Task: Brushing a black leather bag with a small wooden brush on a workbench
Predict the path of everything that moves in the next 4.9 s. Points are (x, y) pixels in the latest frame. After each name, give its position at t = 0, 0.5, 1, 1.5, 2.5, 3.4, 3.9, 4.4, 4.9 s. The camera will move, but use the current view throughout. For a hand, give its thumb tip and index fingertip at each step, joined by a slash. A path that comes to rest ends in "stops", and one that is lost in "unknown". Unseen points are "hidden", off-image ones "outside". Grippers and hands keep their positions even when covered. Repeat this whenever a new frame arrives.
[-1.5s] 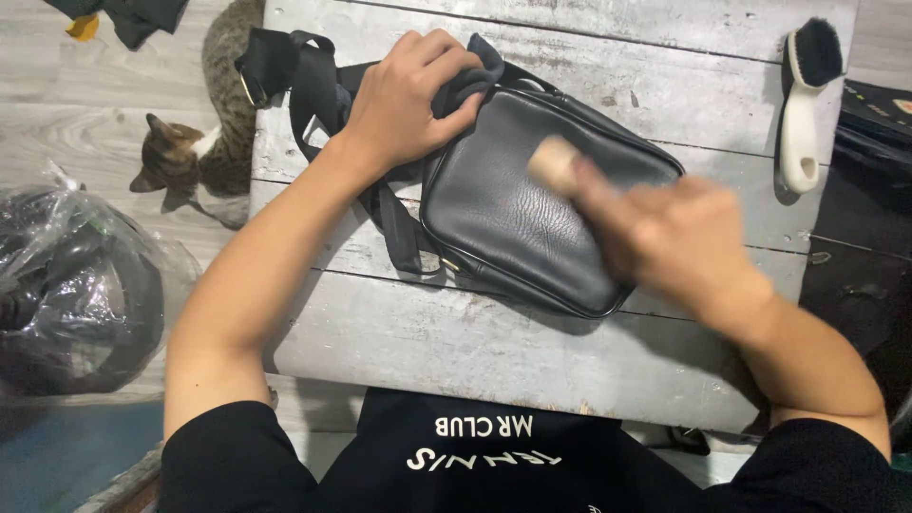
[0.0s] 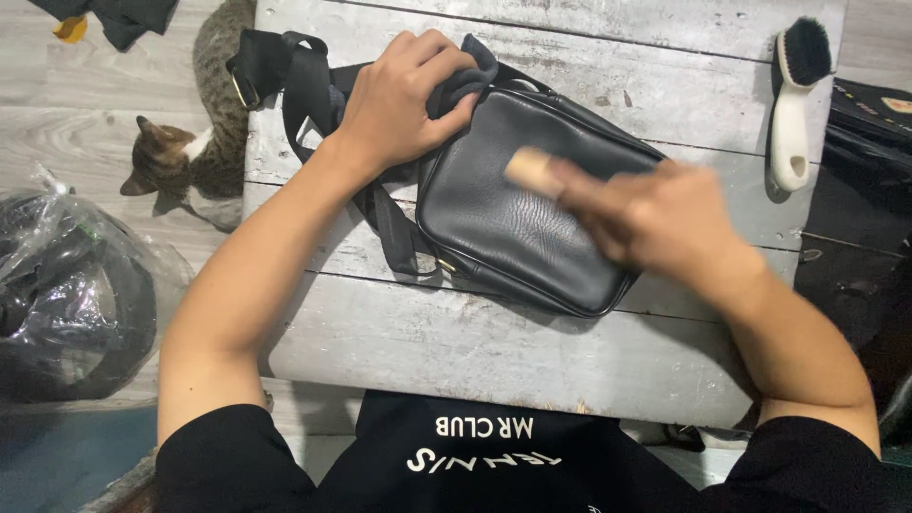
small wooden brush: (553, 180) (580, 140) (546, 196) (528, 241) (576, 143) (565, 165) (565, 161) (535, 213) (549, 193)
right hand: (572, 205)/(550, 173) (596, 168)/(577, 126) (567, 220)/(542, 190) (575, 255)/(526, 230) (590, 175)/(574, 130) (581, 192)/(560, 151) (577, 194)/(567, 147) (571, 228)/(535, 200) (574, 210)/(547, 177)

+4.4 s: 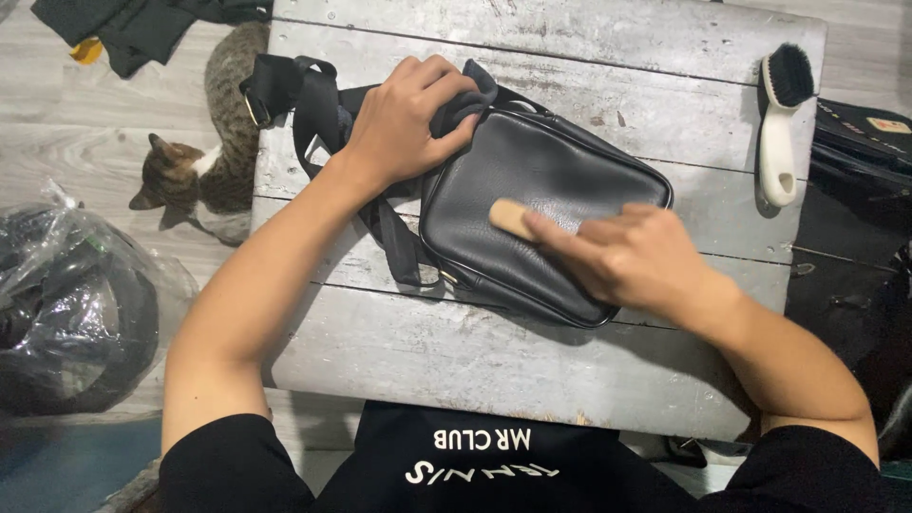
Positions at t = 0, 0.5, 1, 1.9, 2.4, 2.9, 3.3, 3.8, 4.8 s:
small wooden brush: (533, 228) (547, 209) (569, 173) (546, 207) (531, 237) (554, 203) (568, 177) (560, 181) (551, 198)
right hand: (568, 243)/(533, 216) (571, 225)/(545, 194) (578, 203)/(565, 160) (563, 234)/(541, 197) (571, 252)/(525, 225) (570, 227)/(546, 188) (584, 205)/(569, 159) (579, 208)/(562, 163) (567, 226)/(551, 182)

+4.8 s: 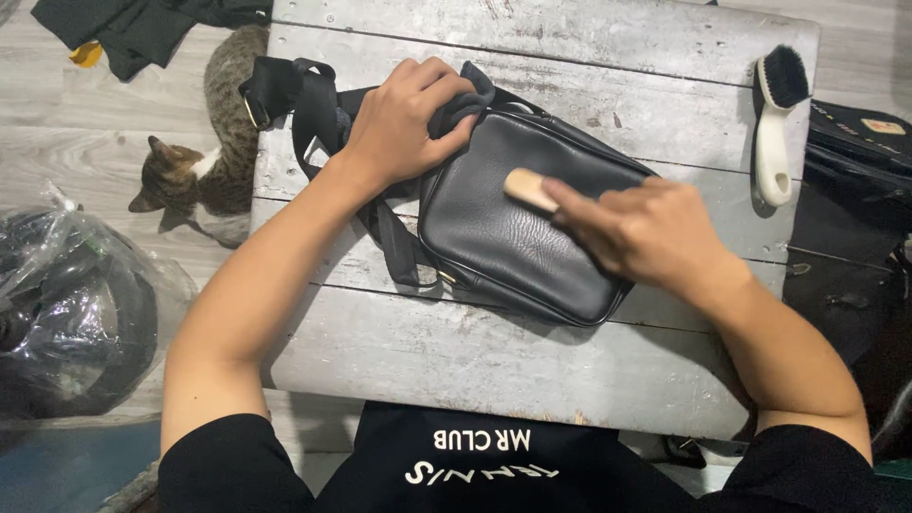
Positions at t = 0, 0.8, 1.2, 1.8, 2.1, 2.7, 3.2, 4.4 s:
small wooden brush: (549, 198) (566, 176) (564, 181) (545, 205) (569, 173) (534, 233) (537, 223) (540, 218)
right hand: (565, 225)/(548, 182) (581, 204)/(565, 162) (581, 213)/(564, 168) (564, 227)/(538, 192) (578, 208)/(562, 163) (573, 249)/(527, 222) (560, 245)/(528, 211) (554, 238)/(527, 203)

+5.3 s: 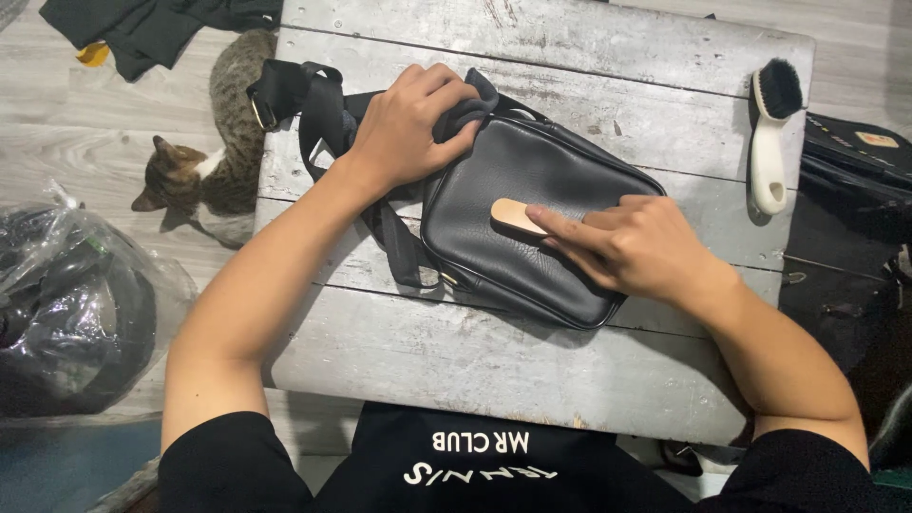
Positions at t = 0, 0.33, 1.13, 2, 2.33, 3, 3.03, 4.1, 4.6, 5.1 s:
small wooden brush: (540, 222) (540, 220) (539, 223) (539, 224) (587, 173) (570, 195) (569, 195) (561, 202) stops
right hand: (557, 242)/(529, 209) (555, 240)/(534, 199) (552, 237)/(583, 229) (550, 241)/(592, 243) (592, 207)/(628, 225) (581, 213)/(622, 223) (579, 215)/(619, 224) (572, 221)/(614, 229) stops

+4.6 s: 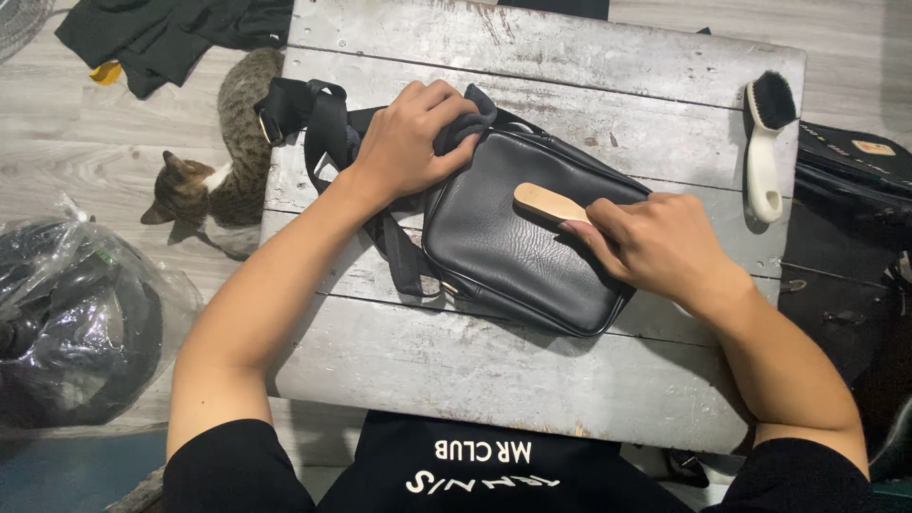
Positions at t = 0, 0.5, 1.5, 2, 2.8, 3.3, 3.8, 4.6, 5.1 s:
small wooden brush: (560, 209) (561, 209) (558, 214) (531, 278) (532, 258) (558, 207) (574, 194) (567, 195) (563, 196)
right hand: (573, 227)/(612, 233) (572, 227)/(609, 232) (570, 232)/(611, 246) (544, 295)/(590, 294) (549, 275)/(582, 273) (567, 225)/(608, 232) (581, 209)/(626, 231) (575, 214)/(611, 220) (568, 217)/(615, 238)

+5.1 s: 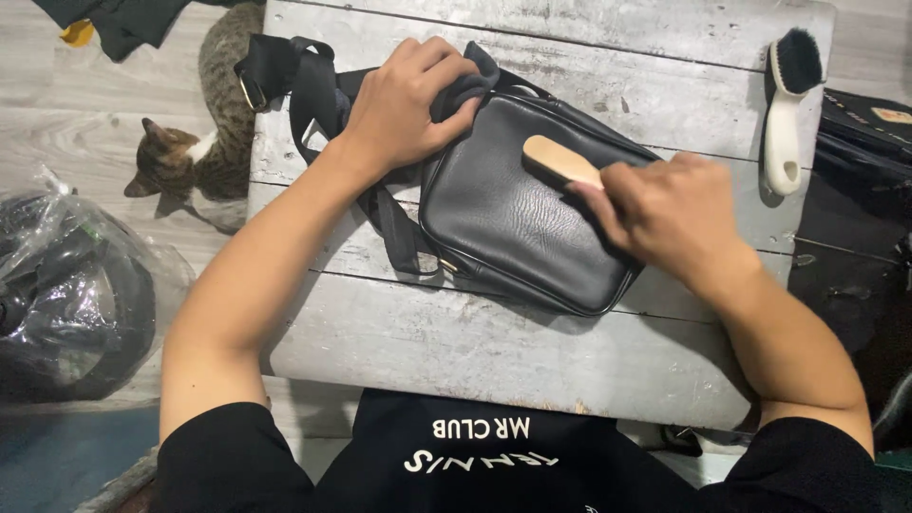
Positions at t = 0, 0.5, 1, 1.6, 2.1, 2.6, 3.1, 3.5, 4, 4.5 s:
small wooden brush: (570, 165) (553, 241) (603, 230) (589, 281) (585, 184) (587, 168) (529, 254) (493, 237) (519, 129) (542, 140)
right hand: (574, 188)/(624, 211) (575, 265)/(620, 269) (632, 253)/(674, 264) (612, 313)/(658, 303) (605, 205)/(652, 219) (601, 189)/(652, 213) (542, 273)/(591, 273) (507, 256)/(550, 251) (527, 147)/(579, 156) (553, 158)/(598, 171)

